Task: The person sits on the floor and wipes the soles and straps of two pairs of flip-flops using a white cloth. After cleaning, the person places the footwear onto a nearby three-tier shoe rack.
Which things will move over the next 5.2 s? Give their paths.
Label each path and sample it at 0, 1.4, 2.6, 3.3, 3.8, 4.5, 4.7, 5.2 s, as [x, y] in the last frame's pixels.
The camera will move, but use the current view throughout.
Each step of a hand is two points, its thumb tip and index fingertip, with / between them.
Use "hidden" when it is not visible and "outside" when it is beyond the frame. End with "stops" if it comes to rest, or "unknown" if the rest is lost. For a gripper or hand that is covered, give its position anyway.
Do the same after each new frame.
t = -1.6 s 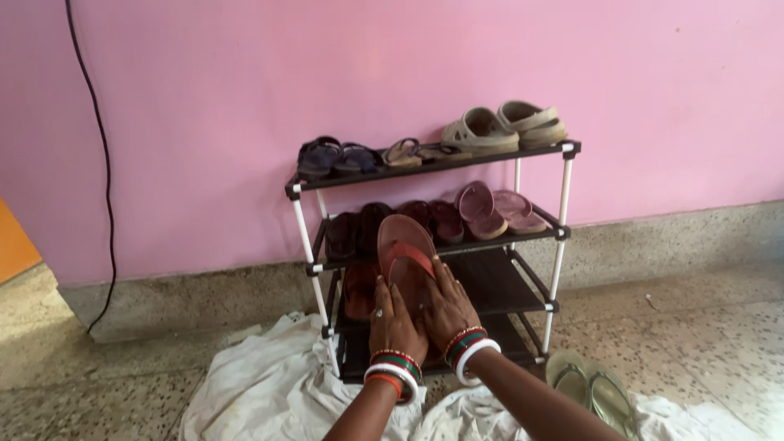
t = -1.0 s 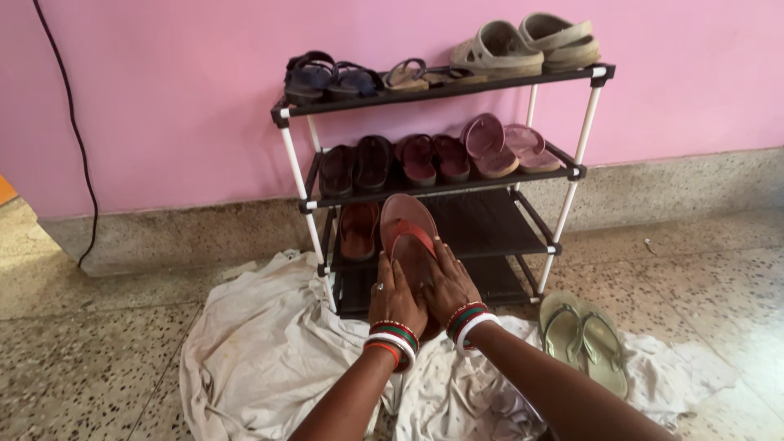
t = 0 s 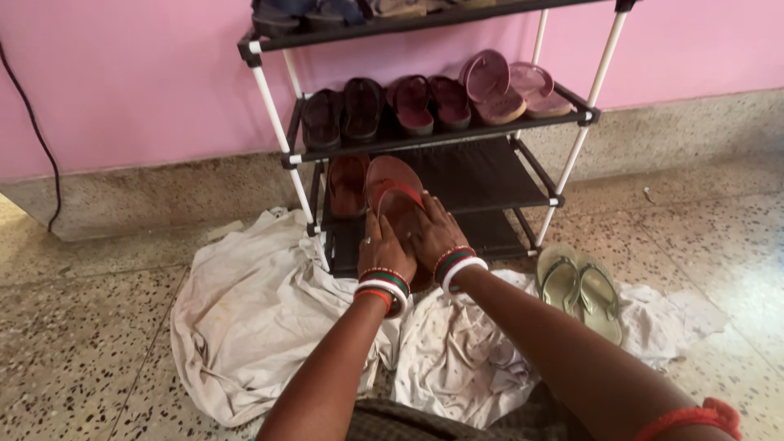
reddish-brown flip-flop: [397, 208] [397, 177] [392, 185] [388, 184] [391, 182] [391, 178] stops
left hand: [407, 236]/[378, 215] [399, 180]/[373, 163] [383, 187]/[366, 164] [379, 195]/[373, 165] [380, 196]/[371, 169] [368, 196]/[361, 170] [366, 201]/[364, 177] [371, 203]/[366, 182]
right hand: [412, 236]/[418, 202] [402, 181]/[410, 157] [396, 183]/[394, 167] [383, 196]/[379, 172] [386, 194]/[385, 178] [381, 196]/[380, 175] stops

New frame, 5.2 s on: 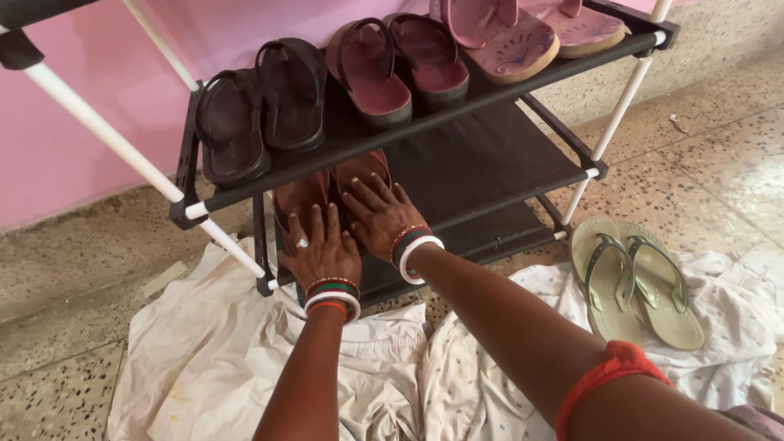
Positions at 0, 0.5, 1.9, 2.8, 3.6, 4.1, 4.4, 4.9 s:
reddish-brown flip-flop: [364, 181] [364, 183] [373, 197] stops
left hand: [345, 236]/[332, 206] [346, 236]/[333, 204] [327, 246]/[301, 194] [356, 338]/[320, 277] [478, 430]/[448, 371] outside/[544, 424] outside/[553, 433] outside/[543, 413]
right hand: [354, 226]/[347, 193] [352, 230]/[345, 194] [332, 249]/[323, 194] [366, 346]/[338, 281] outside/[470, 378] outside/[554, 422] outside/[560, 432] outside/[554, 415]

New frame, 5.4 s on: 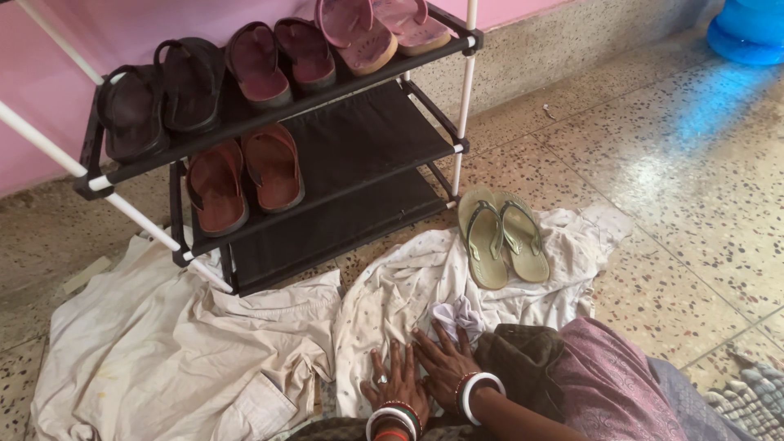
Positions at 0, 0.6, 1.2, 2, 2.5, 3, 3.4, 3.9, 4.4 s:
olive green flip-flop: [483, 238] [483, 238] [476, 227] [418, 282] [379, 325] [370, 326] [370, 332] [404, 325] [433, 340]
olive green flip-flop: [522, 239] [522, 239] [517, 225] [486, 275] [439, 335] stops
small white cloth: [457, 318] hidden hidden hidden [468, 321] [443, 332] [383, 313] [418, 326] [465, 310]
left hand: [423, 385]/[408, 344] [453, 337]/[448, 288] [484, 254]/[473, 226] [432, 339]/[416, 299] [413, 407]/[403, 370] [400, 403]/[392, 374] [395, 396]/[383, 363] [385, 397]/[377, 371] [400, 402]/[398, 380]
right hand: [426, 385]/[415, 344] [454, 319]/[448, 296] [482, 235]/[481, 225] [468, 305]/[459, 286] [478, 310]/[476, 277] [464, 347]/[446, 329] [395, 321]/[388, 305] [423, 343]/[424, 306] [474, 317]/[477, 290]

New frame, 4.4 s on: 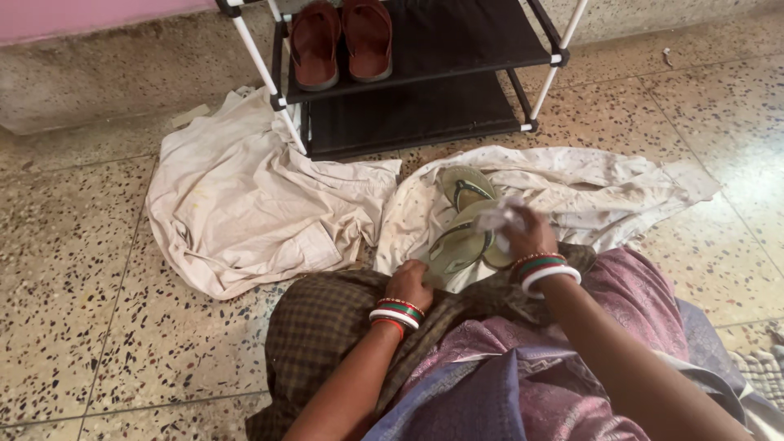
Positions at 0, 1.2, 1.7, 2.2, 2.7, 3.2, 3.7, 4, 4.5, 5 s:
olive green flip-flop: [462, 241] [465, 240] [466, 238] [464, 239] [461, 241] [470, 242] [478, 190] [437, 213] [417, 231] [406, 226]
small white cloth: [496, 220] [446, 223] [440, 245] [452, 241] [511, 216] [493, 242] [510, 200] [456, 225] [485, 196] [447, 237]
left hand: [424, 282]/[425, 267] [423, 283]/[427, 271] [423, 282]/[427, 272] [423, 280]/[425, 274] [427, 281]/[429, 275] [426, 283]/[428, 276] [452, 247]/[455, 239] [441, 224]/[448, 227] [404, 220]/[413, 226] [398, 225]/[405, 230]
right hand: [502, 228]/[511, 208] [455, 235]/[446, 225] [442, 245]/[433, 231] [467, 260]/[453, 247] [516, 229]/[521, 214] [482, 251]/[497, 239] [492, 221]/[505, 194] [455, 252]/[459, 218] [489, 225]/[489, 198] [451, 265]/[447, 236]

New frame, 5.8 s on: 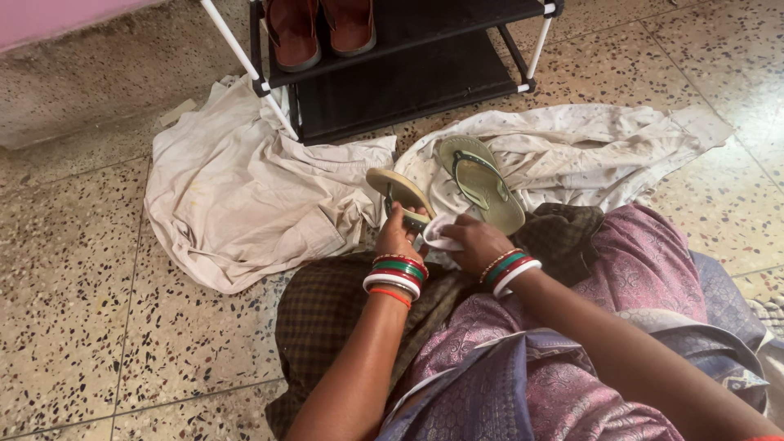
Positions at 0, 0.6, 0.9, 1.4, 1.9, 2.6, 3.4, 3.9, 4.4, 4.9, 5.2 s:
olive green flip-flop: [404, 203] [438, 190] [423, 173] [451, 192] [451, 218] [452, 216] [457, 217] [455, 214] [449, 225] [455, 217] [459, 214]
small white cloth: [441, 233] [446, 204] [450, 207] [448, 218] [504, 187] [457, 243] [476, 218] [458, 219] [464, 179] [478, 205] [495, 206]
left hand: [393, 204]/[408, 208] [415, 191]/[442, 190] [399, 173]/[431, 177] [423, 200]/[440, 200] [436, 268]/[429, 245] [439, 271]/[427, 249] [437, 274]/[431, 258] [435, 271]/[430, 253] [437, 271]/[429, 250] [437, 268]/[430, 249] [430, 265]/[426, 246]
right hand: [446, 249]/[439, 232] [451, 221]/[451, 197] [451, 226]/[456, 203] [451, 240]/[450, 213] [507, 199]/[518, 177] [472, 256]/[460, 233] [485, 239]/[480, 213] [471, 239]/[463, 216] [478, 208]/[478, 185] [467, 221]/[485, 205] [476, 222]/[488, 211]

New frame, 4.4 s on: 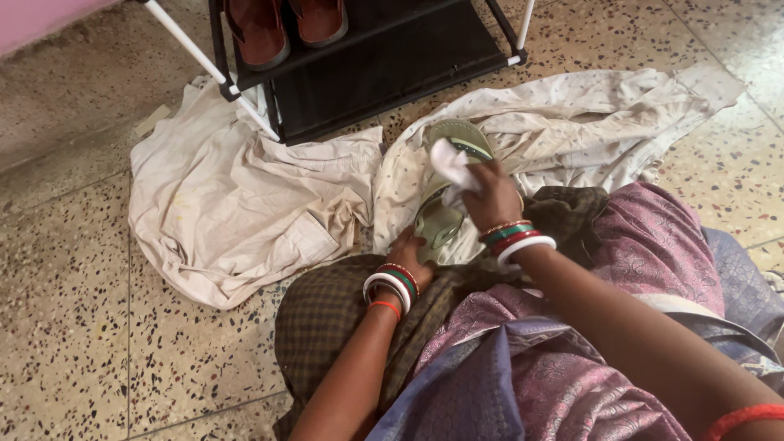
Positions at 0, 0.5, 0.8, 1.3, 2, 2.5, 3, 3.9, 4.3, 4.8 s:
olive green flip-flop: [441, 214] [446, 206] [450, 203] [432, 237] [427, 244] [427, 244] [429, 243] [432, 236] [424, 193] [420, 225]
small white cloth: [452, 167] [469, 191] [487, 191] [487, 187] [429, 225] [453, 218] [462, 199] [486, 185] [483, 175] [439, 196]
left hand: [432, 263]/[422, 241] [432, 261]/[423, 242] [423, 260]/[418, 240] [426, 268]/[426, 253] [430, 270]/[428, 257] [429, 269]/[427, 257] [432, 269]/[428, 256] [459, 248]/[447, 229] [456, 223]/[454, 207] [432, 262]/[429, 247]
right hand: [468, 196]/[467, 171] [459, 210]/[477, 190] [468, 210]/[480, 196] [487, 205]/[500, 194] [445, 239]/[434, 207] [461, 232]/[454, 216] [466, 215]/[464, 198] [486, 188]/[493, 170] [488, 184]/[494, 163] [452, 218]/[447, 194]

